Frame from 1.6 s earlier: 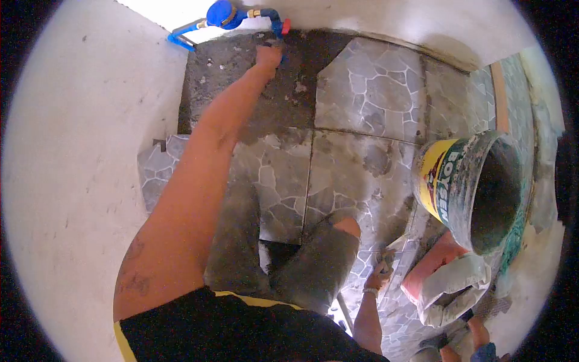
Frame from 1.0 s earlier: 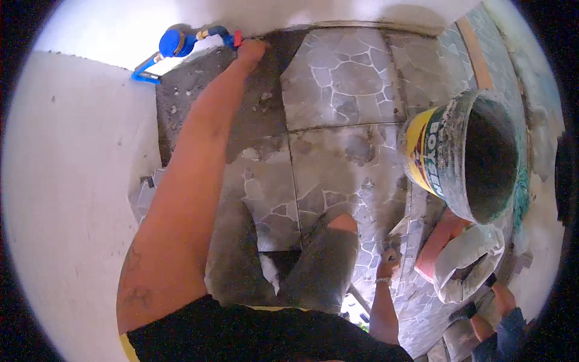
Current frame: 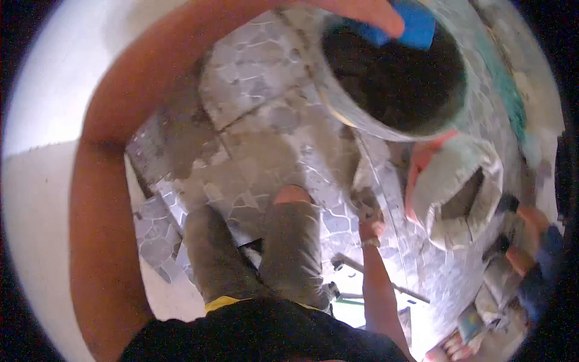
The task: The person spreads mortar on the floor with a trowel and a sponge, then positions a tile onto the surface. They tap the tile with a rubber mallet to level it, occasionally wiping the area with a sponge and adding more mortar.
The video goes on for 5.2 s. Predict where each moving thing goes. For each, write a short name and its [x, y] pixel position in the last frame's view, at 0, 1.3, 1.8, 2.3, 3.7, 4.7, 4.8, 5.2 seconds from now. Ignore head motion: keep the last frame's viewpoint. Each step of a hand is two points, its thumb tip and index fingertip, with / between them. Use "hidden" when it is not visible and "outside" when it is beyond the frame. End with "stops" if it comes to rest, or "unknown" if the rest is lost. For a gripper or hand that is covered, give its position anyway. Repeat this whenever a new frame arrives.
blue plastic spreader: [405, 25] [195, 120] [190, 54] [180, 131] [254, 28] [213, 104] [211, 111] [214, 90]
blue-handled trowel: [365, 192] [357, 199] [358, 198] [363, 201] [362, 199] [357, 203] [356, 203] [359, 197]
left hand: [390, 24]/[402, 3] [201, 115]/[198, 107] [194, 54]/[186, 53] [184, 133]/[182, 132] [248, 33]/[249, 30] [207, 114]/[209, 108] [204, 118]/[207, 110] [210, 99]/[210, 95]
right hand: [361, 207]/[374, 202] [360, 205]/[367, 206] [359, 204]/[366, 207] [362, 205]/[373, 206] [364, 204]/[369, 209] stops

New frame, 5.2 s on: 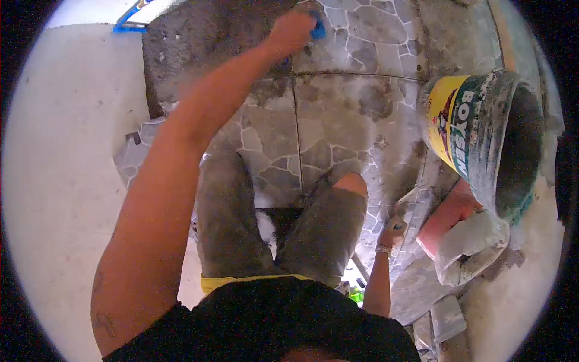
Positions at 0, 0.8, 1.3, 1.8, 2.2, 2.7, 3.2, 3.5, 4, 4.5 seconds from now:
blue plastic spreader: [317, 27] [279, 87] [179, 113] [548, 183] hidden hidden hidden hidden hidden hidden
notched gray stone-pattern tile: [136, 152] [136, 152] [136, 152] [136, 152] [136, 152] [136, 152] [149, 160] [154, 156] [147, 153] [112, 113]
left hand: [306, 34]/[307, 29] [269, 98]/[275, 94] [170, 121]/[173, 117] [518, 156]/[552, 182] [541, 228]/[546, 216] [162, 248]/[150, 240] [151, 220]/[134, 217] [147, 212]/[134, 209] [126, 209]/[122, 204] [79, 210]/[82, 202]
right hand: [397, 215]/[396, 221] [392, 225]/[405, 218] [395, 222]/[406, 214] [393, 218]/[396, 220] [390, 210]/[403, 217] [406, 210]/[417, 209] [391, 246]/[388, 248] [374, 260]/[374, 259] [388, 245]/[390, 241] [314, 260]/[321, 242]

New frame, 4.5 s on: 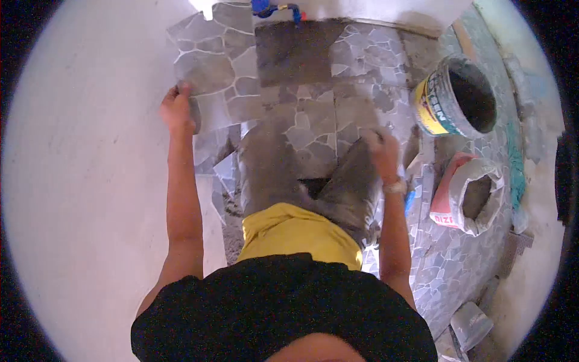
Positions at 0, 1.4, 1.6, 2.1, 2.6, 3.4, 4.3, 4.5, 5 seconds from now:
notched gray stone-pattern tile: [217, 65] [304, 59] [302, 61] [304, 64] [305, 66] [307, 65] stops
green rubber mallet: hidden hidden hidden [385, 268] [385, 268] [385, 268] [385, 268] [381, 282] [382, 286]
white spirit level: [371, 258] [371, 258] [371, 258] [371, 258] [371, 258] [371, 258] [393, 257] [387, 275] [387, 275]
left hand: [191, 84]/[190, 86] [282, 56]/[282, 57] [284, 56]/[282, 55] [282, 56]/[282, 58] [285, 57]/[283, 58] [303, 66]/[301, 47] [294, 69]/[302, 57] [291, 58]/[293, 48] [289, 64]/[290, 48]
right hand: [369, 135]/[370, 128] [330, 68]/[330, 66] [333, 70]/[333, 68] [333, 79]/[335, 74] [331, 81]/[333, 78] [369, 82]/[369, 81] [396, 259]/[395, 261] [377, 276]/[379, 274] [369, 277]/[370, 279]

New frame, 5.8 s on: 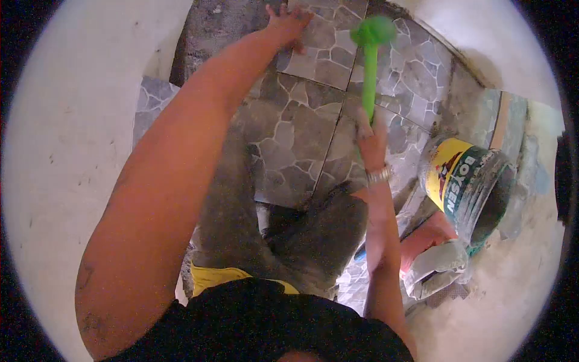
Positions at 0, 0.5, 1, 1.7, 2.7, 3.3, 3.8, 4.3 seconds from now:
green rubber mallet: [371, 59] [335, 41] [335, 49] [339, 46] [348, 18] [340, 26] [349, 37] [344, 48]
right hand: [360, 116]/[363, 111] [327, 89]/[336, 79] [317, 100]/[324, 85] [329, 91]/[335, 87] [330, 61]/[337, 61] [331, 73]/[333, 61] [329, 87]/[332, 83] [328, 99]/[331, 100]

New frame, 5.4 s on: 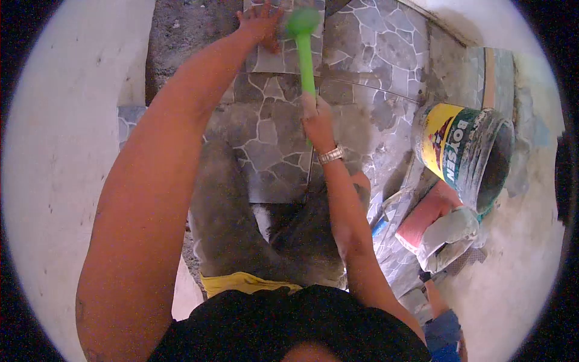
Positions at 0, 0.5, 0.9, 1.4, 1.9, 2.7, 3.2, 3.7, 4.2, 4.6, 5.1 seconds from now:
green rubber mallet: [304, 47] [307, 37] [305, 36] [303, 45] [305, 65] [293, 55] [291, 49] [289, 57] [295, 55] [292, 60] [293, 59]
left hand: [273, 49]/[280, 8] [278, 52]/[280, 8] [278, 51]/[281, 6] [265, 46]/[280, 8] [270, 47]/[282, 10] [261, 36]/[278, 10] [254, 41]/[275, 12] [258, 40]/[279, 12] [260, 42]/[276, 12] [260, 40]/[279, 7] [243, 64]/[262, 31]
right hand: [305, 97]/[305, 104] [302, 83]/[306, 93] [302, 84]/[307, 92] [306, 89]/[309, 98] [300, 121]/[303, 115] [294, 115]/[295, 106] [294, 110]/[293, 99] [296, 114]/[294, 102] [292, 115]/[294, 112] [299, 116]/[300, 109] [297, 107]/[307, 111]

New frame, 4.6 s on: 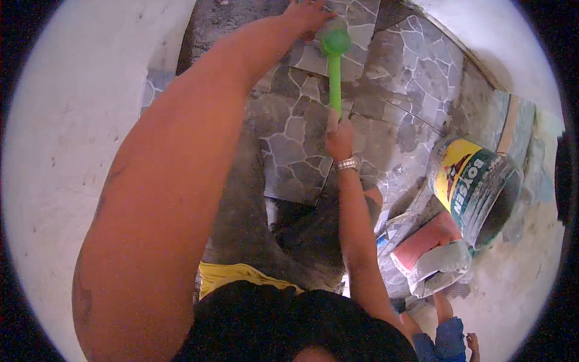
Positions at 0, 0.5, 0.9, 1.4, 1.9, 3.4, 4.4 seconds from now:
green rubber mallet: [335, 65] [336, 64] [343, 48] [330, 62] [335, 56] [357, 33] [360, 14]
left hand: [309, 38]/[335, 11] [286, 58]/[312, 29] [293, 52]/[319, 18] [305, 44]/[319, 13] [293, 53]/[318, 20] [307, 50]/[327, 10] [309, 45]/[326, 10]
right hand: [330, 121]/[332, 115] [330, 112]/[338, 118] [333, 110]/[331, 113] [324, 119]/[327, 107] [324, 123]/[328, 107] [349, 77]/[347, 84] [345, 70]/[350, 55]

